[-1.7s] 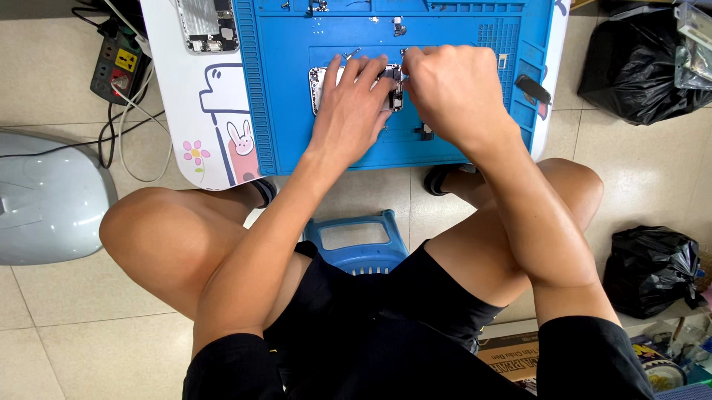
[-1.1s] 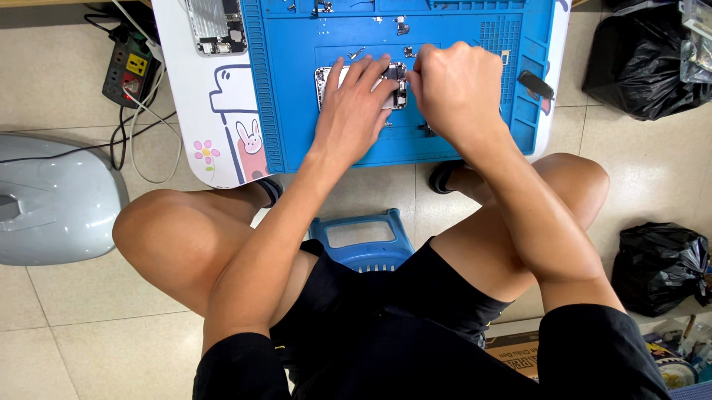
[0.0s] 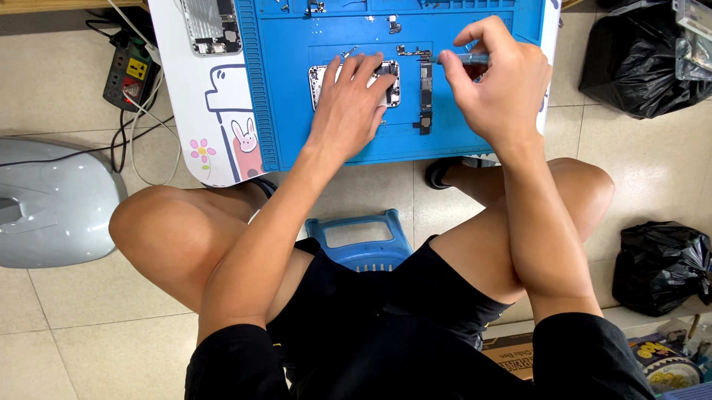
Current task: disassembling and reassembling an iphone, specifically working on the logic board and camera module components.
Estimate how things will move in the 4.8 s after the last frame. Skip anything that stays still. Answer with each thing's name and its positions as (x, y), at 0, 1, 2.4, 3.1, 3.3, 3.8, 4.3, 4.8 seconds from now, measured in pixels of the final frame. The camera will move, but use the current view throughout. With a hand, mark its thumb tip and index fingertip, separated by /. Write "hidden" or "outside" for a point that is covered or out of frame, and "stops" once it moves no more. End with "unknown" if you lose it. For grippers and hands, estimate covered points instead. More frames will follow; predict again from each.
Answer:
blue metal precision screwdriver: (472, 59) (478, 46) (460, 49) (471, 37) (486, 31) (461, 59) stops
left hand: (381, 108)/(391, 78) (377, 128)/(377, 128) (369, 127)/(365, 129) (380, 92)/(383, 93) (380, 71)/(389, 77) (384, 61)/(402, 62) (388, 64)/(407, 62) (388, 65)/(410, 61)
right hand: (444, 52)/(461, 47) (461, 40)/(467, 38) (448, 43)/(448, 43) (477, 25)/(455, 26) (512, 19)/(473, 28) (453, 49)/(440, 52) (450, 48)/(438, 54) (447, 49)/(435, 55)

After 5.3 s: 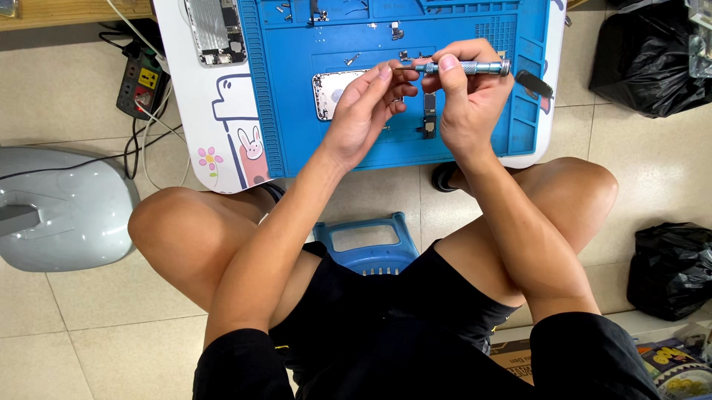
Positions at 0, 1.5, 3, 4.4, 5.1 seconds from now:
blue metal precision screwdriver: (459, 68) (431, 86) (464, 63) stops
left hand: (386, 71)/(405, 66) (393, 115)/(390, 86) (410, 90)/(405, 80) (414, 84)/(410, 77) (417, 83)/(411, 77)
right hand: (447, 53)/(438, 59) (413, 85)/(416, 86) (452, 54)/(450, 59) (454, 56)/(452, 64) (457, 56)/(456, 64)

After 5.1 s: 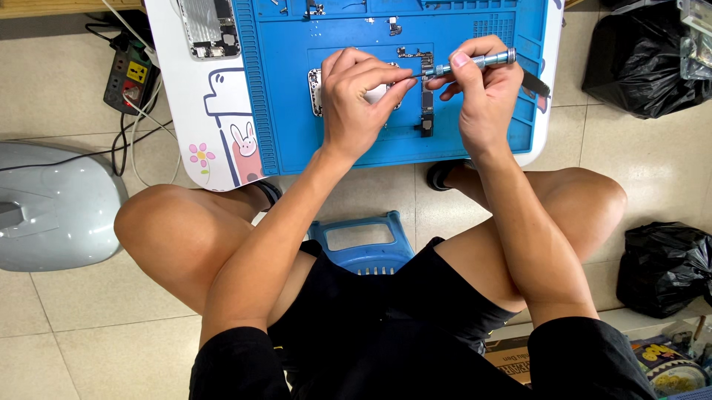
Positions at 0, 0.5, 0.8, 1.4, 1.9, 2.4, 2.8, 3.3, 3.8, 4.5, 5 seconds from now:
blue metal precision screwdriver: (467, 64) (466, 66) (466, 65) (472, 61) (434, 77) (429, 78) (427, 78) (429, 78) (425, 81) (420, 80) (418, 82)
left hand: (415, 81)/(410, 74) (415, 82)/(411, 75) (415, 81)/(412, 74) (397, 105)/(393, 72) (392, 110)/(392, 78) stops
right hand: (456, 53)/(455, 61) (454, 54)/(453, 60) (454, 54)/(453, 60) (466, 48)/(457, 58) (415, 77)/(423, 79) (410, 78)/(418, 80) (410, 77)/(418, 79) (410, 80)/(426, 61) (418, 78)/(419, 69) (411, 74)/(416, 65) (410, 77)/(411, 65)

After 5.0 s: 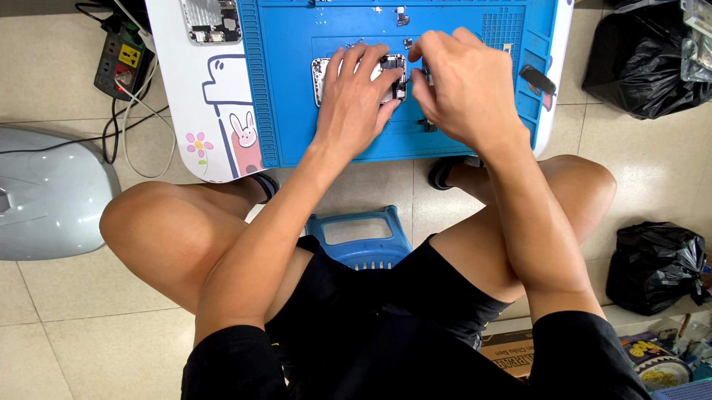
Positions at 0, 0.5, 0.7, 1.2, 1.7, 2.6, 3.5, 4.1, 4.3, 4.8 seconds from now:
right hand: (419, 69)/(421, 57) (415, 68)/(422, 71) (407, 74)/(417, 61) (419, 78)/(424, 69) (421, 76)/(428, 71) (421, 81)/(422, 70) (419, 79)/(423, 73) (420, 76)/(423, 71) (420, 76)/(419, 75) (421, 78)/(428, 75)

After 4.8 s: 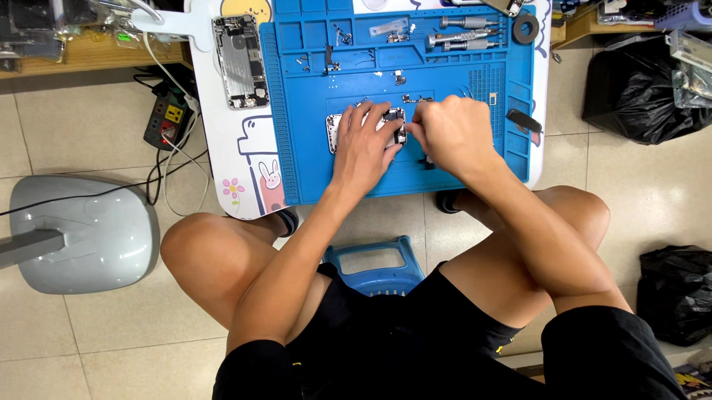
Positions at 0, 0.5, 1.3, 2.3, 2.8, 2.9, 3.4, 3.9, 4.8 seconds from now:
blue metal precision screwdriver: hidden hidden hidden (485, 88) (475, 94) (474, 94) (467, 97) (466, 94) (466, 82)
left hand: (396, 148)/(398, 125) (397, 148)/(398, 125) (399, 144)/(400, 123) (393, 144)/(389, 144) (394, 159)/(391, 158) (395, 160)/(391, 160) (380, 157)/(381, 160) (386, 152)/(383, 152) (385, 148)/(385, 147)
right hand: (420, 124)/(426, 121) (422, 130)/(420, 127) (412, 128)/(424, 128) (477, 84)/(478, 83) (466, 90)/(467, 91) (464, 90)/(465, 92) (458, 91)/(460, 92) (458, 87)/(458, 89) (469, 79)/(461, 75)

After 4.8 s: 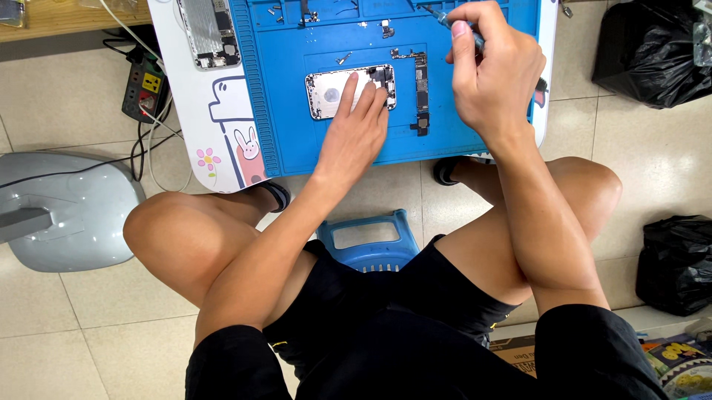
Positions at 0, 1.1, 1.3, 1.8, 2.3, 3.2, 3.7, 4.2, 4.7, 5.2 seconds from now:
blue metal precision screwdriver: (458, 28) (412, 98) (406, 99) (403, 83) (400, 81) (403, 79) (401, 77) (403, 77) (438, 38) (422, 57)
left hand: (372, 112)/(373, 113) (384, 83)/(382, 99) (384, 84)/(383, 101) (374, 91)/(369, 97) (370, 103)/(373, 94) (366, 101)/(377, 88) (371, 103)/(377, 90) (372, 104)/(380, 85) stops
right hand: (461, 23)/(452, 20) (402, 96)/(391, 79) (406, 96)/(396, 83) (391, 90)/(388, 77) (398, 90)/(410, 84) (400, 87)/(399, 81) (405, 87)/(410, 85) (400, 86)/(398, 76) (414, 33)/(421, 46) (401, 50)/(410, 61)

